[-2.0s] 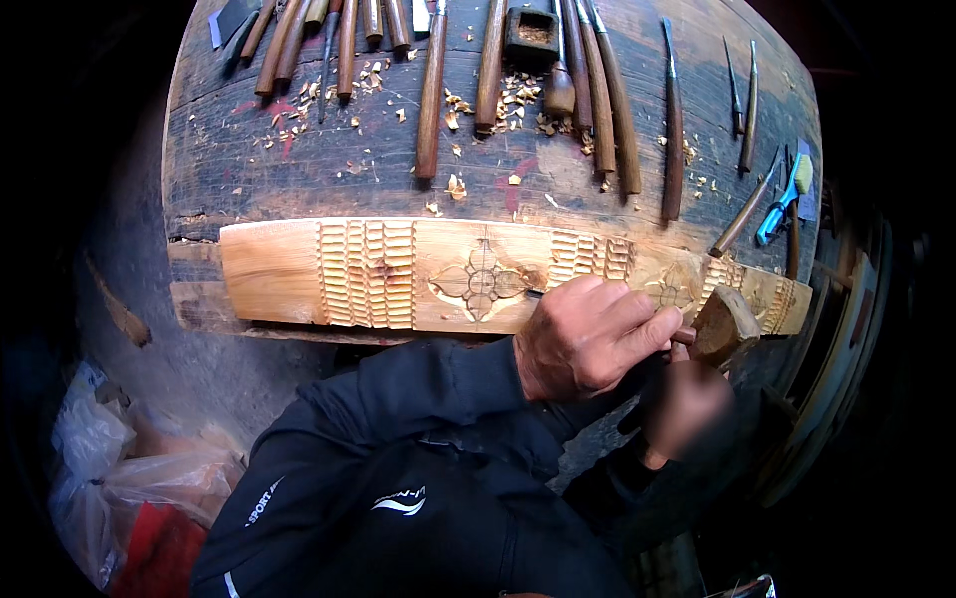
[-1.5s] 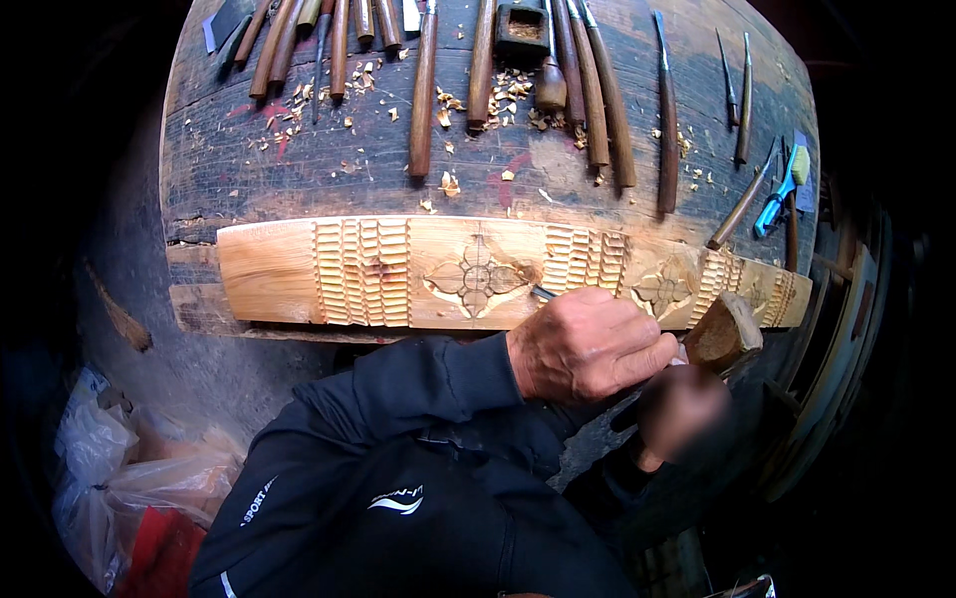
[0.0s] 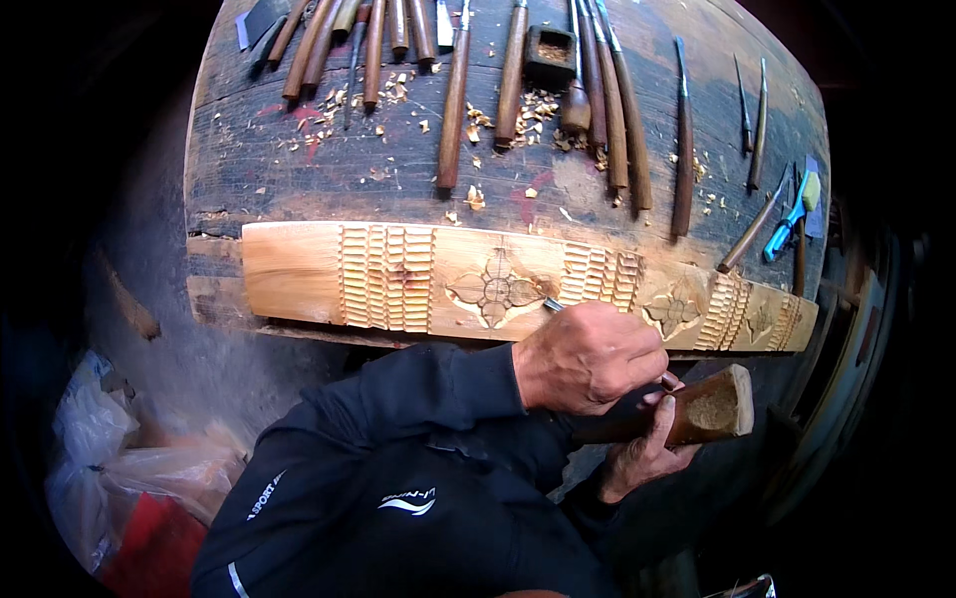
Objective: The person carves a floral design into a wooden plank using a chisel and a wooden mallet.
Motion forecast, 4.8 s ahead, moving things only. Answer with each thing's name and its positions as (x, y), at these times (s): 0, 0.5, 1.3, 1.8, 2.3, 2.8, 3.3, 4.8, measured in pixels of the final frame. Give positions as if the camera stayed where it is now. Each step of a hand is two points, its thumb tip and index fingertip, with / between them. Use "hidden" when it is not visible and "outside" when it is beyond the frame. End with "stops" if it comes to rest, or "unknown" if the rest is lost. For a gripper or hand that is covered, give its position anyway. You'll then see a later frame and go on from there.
wooden mallet: (699, 413) (712, 396) (771, 179) (727, 132) (707, 129) (698, 127) (700, 84) (622, 72)
short chisel with stubby reddish handle: (557, 308) (682, 381) (485, 138) (495, 146) (504, 147) (501, 150) (529, 155) (536, 156)
left hand: (650, 378)/(652, 364) (653, 362)/(667, 352) (490, 162)/(497, 139) (501, 168)/(503, 147) (509, 170)/(509, 148) (509, 167)/(510, 148) (516, 187)/(530, 155) (524, 190)/(527, 181)
right hand: (656, 391)/(680, 381) (677, 385)/(700, 368) (704, 233)/(726, 183) (682, 174)/(701, 149) (660, 155)/(680, 136) (654, 153)/(679, 134) (630, 70)/(651, 28) (615, 95)/(623, 30)

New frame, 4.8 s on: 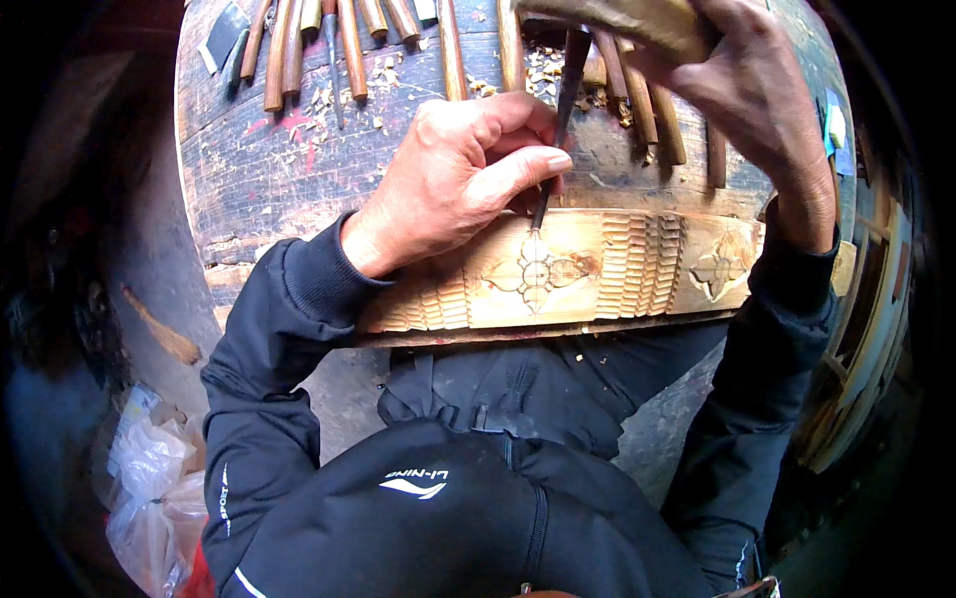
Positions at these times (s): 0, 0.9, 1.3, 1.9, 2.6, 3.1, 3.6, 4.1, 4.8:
wooden mallet: (642, 21) (687, 29) (691, 35) (729, 60) (770, 93) (513, 192) (308, 306) (296, 272) (247, 372)
short chisel with stubby reddish handle: (562, 123) (500, 122) (505, 123) (539, 121) (395, 146) (373, 276) (379, 282) (370, 285) hidden
left hand: (554, 162)/(555, 150) (517, 138)/(510, 105) (522, 142)/(519, 105) (537, 160)/(539, 118) (439, 177)/(417, 135) (398, 271)/(373, 256) (411, 278)/(411, 260) (408, 279)/(416, 283) (443, 291)/(401, 284)
right hand: (640, 47)/outside (662, 61)/(668, 0) (656, 64)/(662, 7) outside (729, 146)/(764, 91) (495, 349)/(522, 112) (340, 404)/(295, 192) (366, 332)/(291, 220) (338, 354)/(245, 307)

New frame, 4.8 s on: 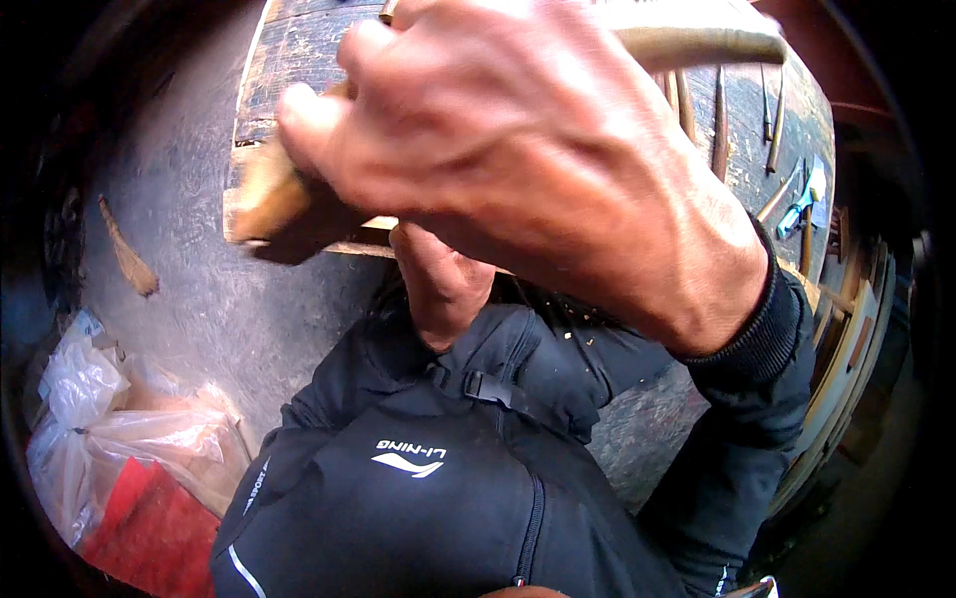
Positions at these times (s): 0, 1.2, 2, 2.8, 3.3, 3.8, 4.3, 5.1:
wooden mallet: (314, 187) (498, 16) (706, 291) (647, 354) (590, 421) (561, 430) (558, 430) (563, 422)
short chisel with stubby reddish handle: hidden hidden (492, 333) (558, 322) (550, 322) (553, 320) (552, 322) (572, 317)
left hand: (485, 215)/(451, 197) (470, 234)/(440, 210) (534, 307)/(530, 284) (554, 342)/(574, 330) (549, 340)/(557, 334) (552, 336)/(557, 331) (550, 338)/(559, 331) (568, 338)/(580, 328)
right hand: (419, 203)/(367, 109) (391, 184)/(313, 105) (721, 297)/(684, 265) (660, 376)/(628, 325) (577, 408)/(623, 381) (574, 405)/(590, 400) (571, 405)/(588, 397) (565, 397)/(588, 402)

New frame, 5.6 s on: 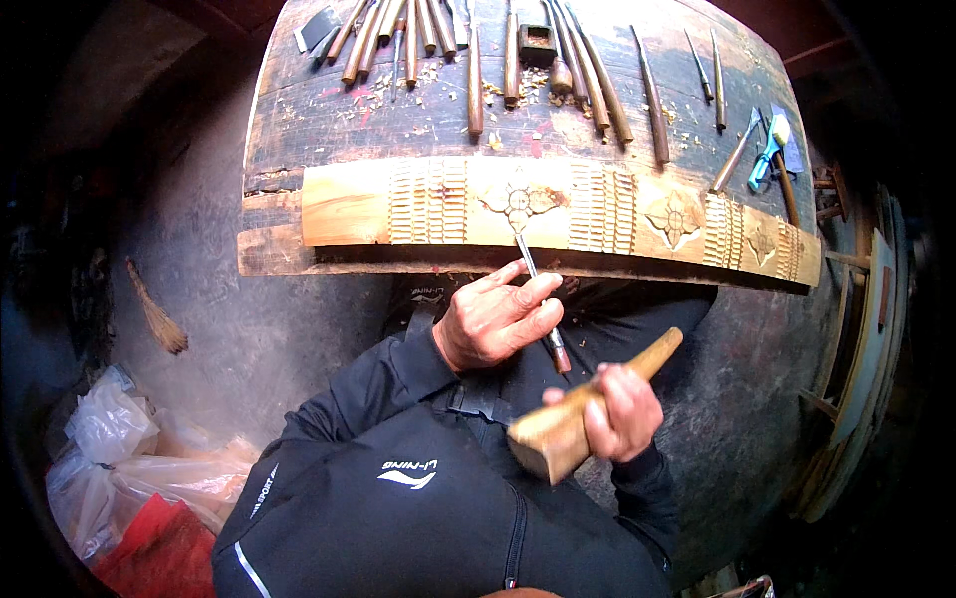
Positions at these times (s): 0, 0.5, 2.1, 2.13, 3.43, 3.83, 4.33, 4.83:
wooden mallet: (571, 423) (530, 437) (612, 340) (612, 341) (717, 277) (746, 206) (726, 181) (729, 236)
short chisel with stubby reddish handle: (542, 302) (510, 300) (453, 102) (466, 109) (594, 192) (598, 186) (593, 183) (564, 215)
left hand: (543, 321)/(552, 305) (513, 321)/(515, 306) (432, 119)/(455, 95) (435, 122)/(457, 95) (645, 194)/(647, 167) (642, 185)/(647, 156) (639, 178)/(641, 141) (650, 221)/(665, 187)
right hand: (559, 380)/(588, 386) (521, 402)/(536, 405) (584, 359)/(616, 327) (584, 359)/(616, 328) (747, 284)/(700, 246) (721, 206)/(741, 175) (679, 216)/(701, 186) (705, 244)/(710, 226)

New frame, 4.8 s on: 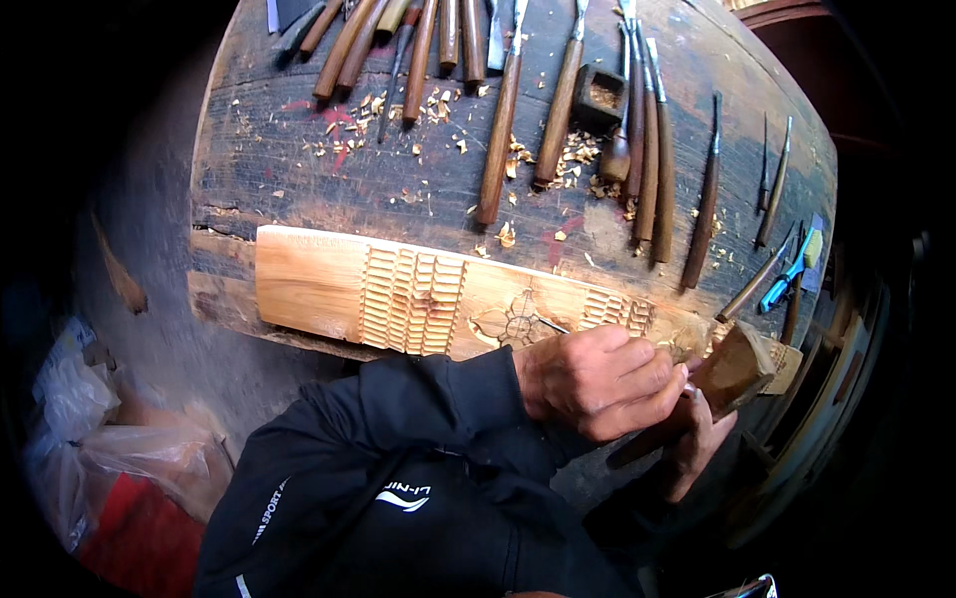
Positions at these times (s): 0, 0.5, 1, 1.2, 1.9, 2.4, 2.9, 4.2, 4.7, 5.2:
wooden mallet: (720, 381) (707, 367) (701, 358) (703, 360) (706, 364) (700, 359) (700, 360) hidden hidden hidden
short chisel with stubby reddish handle: (565, 330) (434, 230) (535, 97) (533, 97) (553, 123) stops
long wooden-handled flat chisel: (502, 123) (502, 123) (502, 123) (502, 123) (517, 29) outside outside (331, 245) (338, 254) (346, 241)
left hand: (651, 383)/(683, 367) (444, 262)/(479, 237) (514, 136)/(545, 126) (503, 131)/(532, 120) (573, 53)/(604, 37) (631, 41)/(646, 23) (610, 35)/(618, 23) (451, 279)/(442, 252) (461, 284)/(460, 260) (472, 282)/(473, 261)
right hand: (694, 386)/(707, 355) (686, 365)/(690, 347) (680, 355)/(685, 343) (681, 358)/(684, 346) (685, 363)/(688, 349) (681, 358)/(681, 347) (680, 359)/(682, 349) (705, 373)/(696, 346) (706, 373)/(699, 344) (703, 368)/(700, 340)

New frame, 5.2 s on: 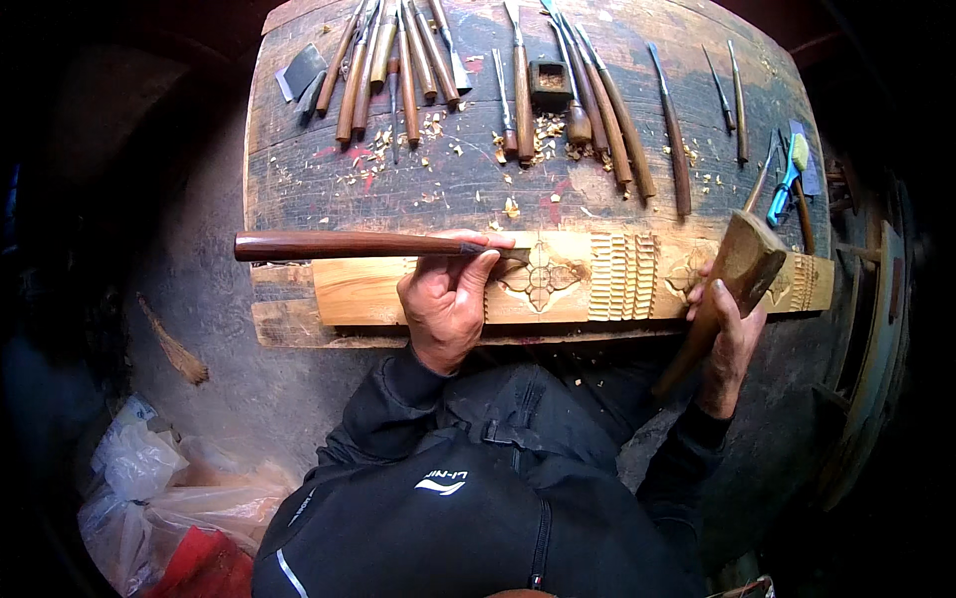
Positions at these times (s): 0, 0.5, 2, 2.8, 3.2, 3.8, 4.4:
wooden mallet: hidden (390, 127) hidden (349, 131) (364, 122) (408, 35) hidden
long wooden-handled flat chisel: (382, 245) (397, 217) hidden (441, 221) (448, 216) (452, 156) (448, 138)
left hand: (491, 254)/(485, 235) (506, 246)/(501, 227) (499, 256)/(474, 218) (493, 236)/(492, 229) (495, 233)/(493, 227) (530, 234)/(522, 222) (516, 233)/(514, 223)
right hand: (720, 279)/(713, 260) (496, 164)/(374, 2) (139, 326)/(27, 250) (499, 88)/outside (538, 92)/outside (550, 40)/outside (683, 76)/outside

